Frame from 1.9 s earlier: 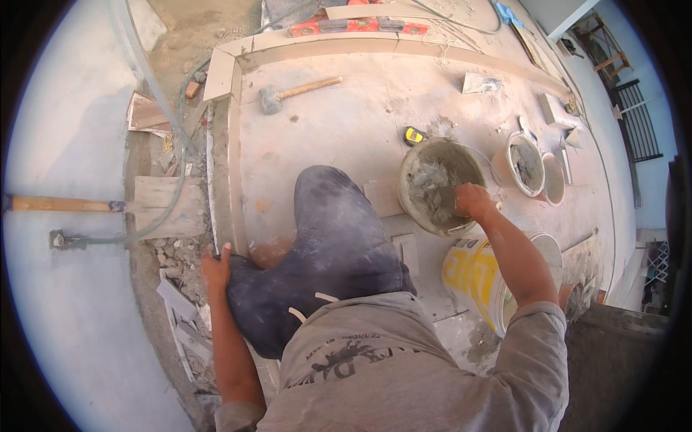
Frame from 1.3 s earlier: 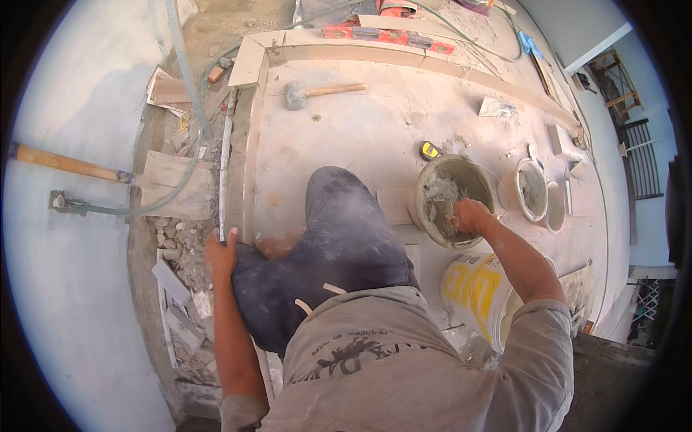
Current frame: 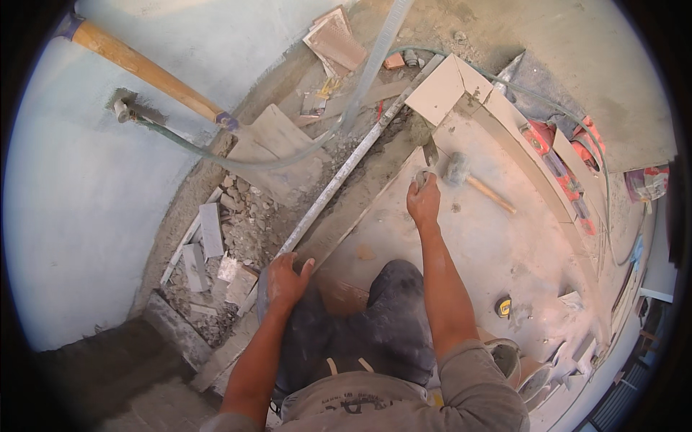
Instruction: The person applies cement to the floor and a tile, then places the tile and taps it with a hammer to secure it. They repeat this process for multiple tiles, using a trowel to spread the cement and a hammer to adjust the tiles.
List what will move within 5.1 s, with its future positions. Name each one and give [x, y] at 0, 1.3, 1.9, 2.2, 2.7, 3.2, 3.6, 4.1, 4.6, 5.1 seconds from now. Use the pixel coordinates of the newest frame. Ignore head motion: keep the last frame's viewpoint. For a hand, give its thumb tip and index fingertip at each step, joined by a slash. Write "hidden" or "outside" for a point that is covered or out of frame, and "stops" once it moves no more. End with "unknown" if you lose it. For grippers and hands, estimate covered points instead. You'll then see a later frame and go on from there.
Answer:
steel trowel with wooden handle: [429, 158] [421, 161] [415, 166] [421, 183] [422, 172] [381, 230] [355, 246] [346, 252] [360, 240] [331, 273]
left hand: [309, 262]/[291, 255] [305, 266]/[290, 262] [307, 263]/[293, 258] [309, 262]/[294, 256] [310, 260]/[295, 255] [304, 257]/[292, 254] [258, 301]/[249, 296] [250, 351]/[239, 346] [254, 361]/[246, 356] [255, 345]/[246, 340]
right hand: [413, 183]/[425, 175] [404, 192]/[415, 183] [400, 200]/[405, 194] [423, 203]/[429, 205] [419, 194]/[427, 199] [384, 246]/[393, 246] [362, 253]/[372, 256] [342, 267]/[354, 269] [348, 262]/[357, 268] [335, 283]/[344, 290]

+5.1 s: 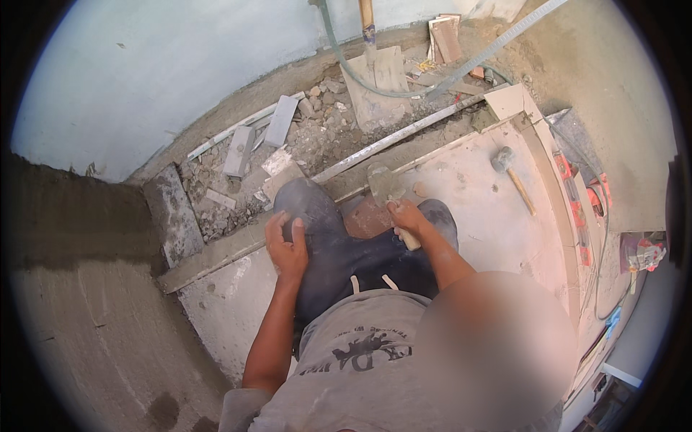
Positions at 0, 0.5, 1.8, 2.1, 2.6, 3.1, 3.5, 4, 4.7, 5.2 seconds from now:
steel trowel with wooden handle: [388, 192] [523, 275] [468, 349] [469, 345] [479, 355] [507, 280] [486, 147] [472, 139] [470, 161] [469, 165]
left hand: [297, 223]/[286, 217] [316, 188]/[297, 176] [326, 171]/[310, 154] [327, 173]/[311, 156] [327, 174]/[310, 157] [332, 180]/[316, 164] [329, 185]/[315, 170] [327, 188]/[313, 175] stops
right hand: [389, 202]/[392, 214] [521, 298]/[512, 309] [468, 359]/[469, 359] [472, 353]/[473, 358] [487, 372]/[481, 380] [502, 312]/[497, 308] [486, 176]/[491, 170] [485, 159]/[484, 155] [477, 175]/[478, 180] [476, 175]/[471, 186]

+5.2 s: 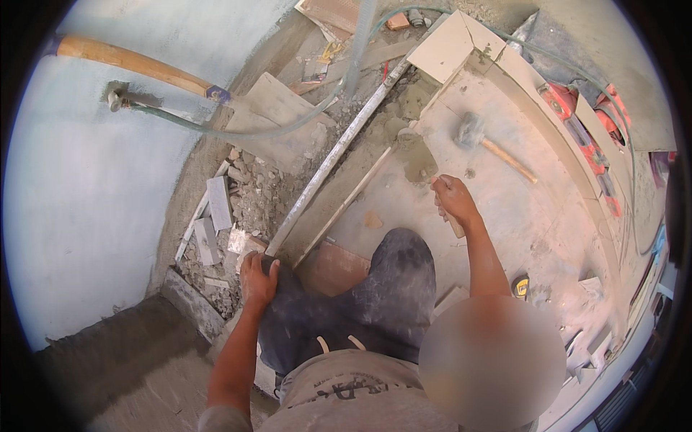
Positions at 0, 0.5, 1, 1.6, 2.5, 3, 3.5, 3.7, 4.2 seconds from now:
steel trowel with wooden handle: [421, 166] [439, 147] [437, 112] [414, 156] [390, 165] [413, 191] [422, 138] [410, 157] [411, 192]
right hand: [433, 177]/[433, 190] [446, 157]/[450, 167] [445, 123]/[446, 134] [425, 162]/[428, 177] [409, 167]/[415, 177] [426, 194]/[437, 206] [439, 136]/[442, 152] [428, 157]/[431, 173] [427, 207]/[435, 215]

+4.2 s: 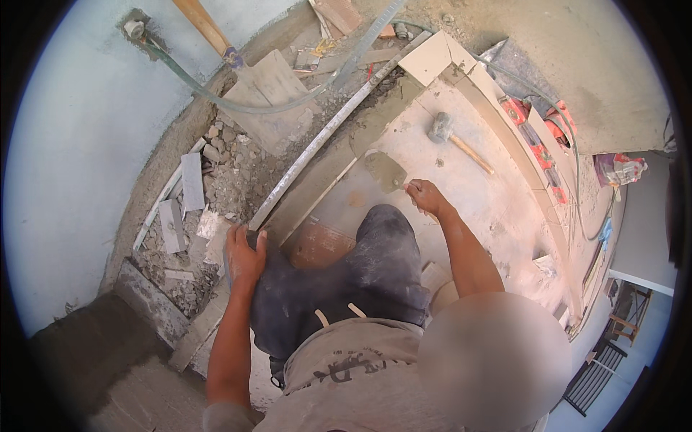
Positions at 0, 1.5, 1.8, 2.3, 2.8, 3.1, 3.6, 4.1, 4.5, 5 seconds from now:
steel trowel with wooden handle: [391, 175] [446, 321] [448, 307] [468, 306] [475, 309] [489, 313] [385, 197] [358, 175] [382, 186] [368, 190]
left hand: [261, 234]/[243, 227] [242, 226]/[223, 214] [244, 220]/[227, 211] [246, 220]/[227, 208] [247, 225]/[227, 214] [245, 230]/[226, 220] [254, 259]/[234, 249] [261, 266]/[239, 257] stops
right hand: [407, 188]/[412, 196] [426, 339]/[427, 344] [434, 313]/[432, 320] [451, 326]/[453, 328] [460, 331]/[469, 326] [469, 333]/[482, 327] [402, 232]/[407, 218] [370, 188]/[379, 190] [394, 193]/[405, 203] [386, 194]/[398, 201]

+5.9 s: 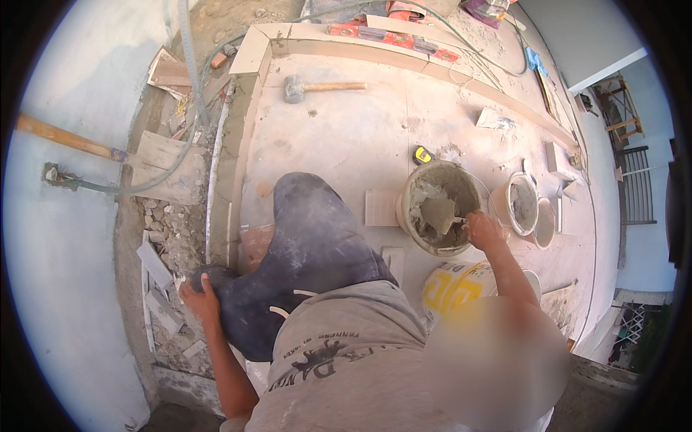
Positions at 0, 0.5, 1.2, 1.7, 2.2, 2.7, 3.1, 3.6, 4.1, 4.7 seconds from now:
steel trowel with wooden handle: [443, 216] [435, 220] [390, 167] [229, 206] [244, 205] [235, 220] [229, 198] [219, 228] [200, 211] [213, 181]
left hand: [202, 276]/[185, 280] [205, 275]/[187, 279] [210, 275]/[193, 278] [246, 314]/[225, 323] [258, 322]/[235, 333] [259, 318]/[236, 328] [258, 317]/[235, 328] [257, 311]/[234, 321] [253, 315]/[233, 326] [245, 305]/[225, 314]
right hand: [465, 227]/[471, 223] [443, 220]/[449, 214] [415, 191]/[419, 173] [268, 198]/[269, 192] [264, 190]/[276, 189] [257, 208]/[272, 205] [267, 191]/[264, 183] [259, 213]/[249, 208] [238, 204]/[233, 196] [245, 174]/[243, 167]

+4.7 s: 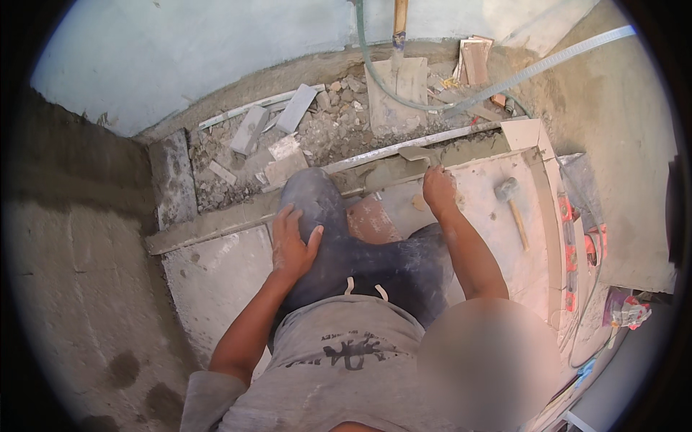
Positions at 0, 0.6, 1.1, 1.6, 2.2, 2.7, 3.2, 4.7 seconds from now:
steel trowel with wooden handle: [422, 157] [390, 193] [457, 209] [497, 363] [437, 371] stops
large cement-coated mortar bucket: [470, 363] [470, 363] [470, 363] [470, 363] [470, 363] [470, 363] [457, 358] [489, 288]
long beige tile strip with ribbed back: [440, 313] [440, 313] [440, 313] [440, 313] [440, 313] [440, 313] [440, 313] [424, 344]
left hand: [316, 231]/[298, 212] [313, 216]/[298, 197] [309, 212]/[292, 194] [309, 166]/[296, 150] [318, 153]/[313, 132] unknown
right hand: [429, 180]/[434, 175] [396, 206]/[401, 212] [454, 227]/[453, 235] [486, 376]/[484, 379] [429, 342]/[428, 343] [409, 392]/[407, 375] [431, 379]/[426, 368] [404, 315]/[401, 312]

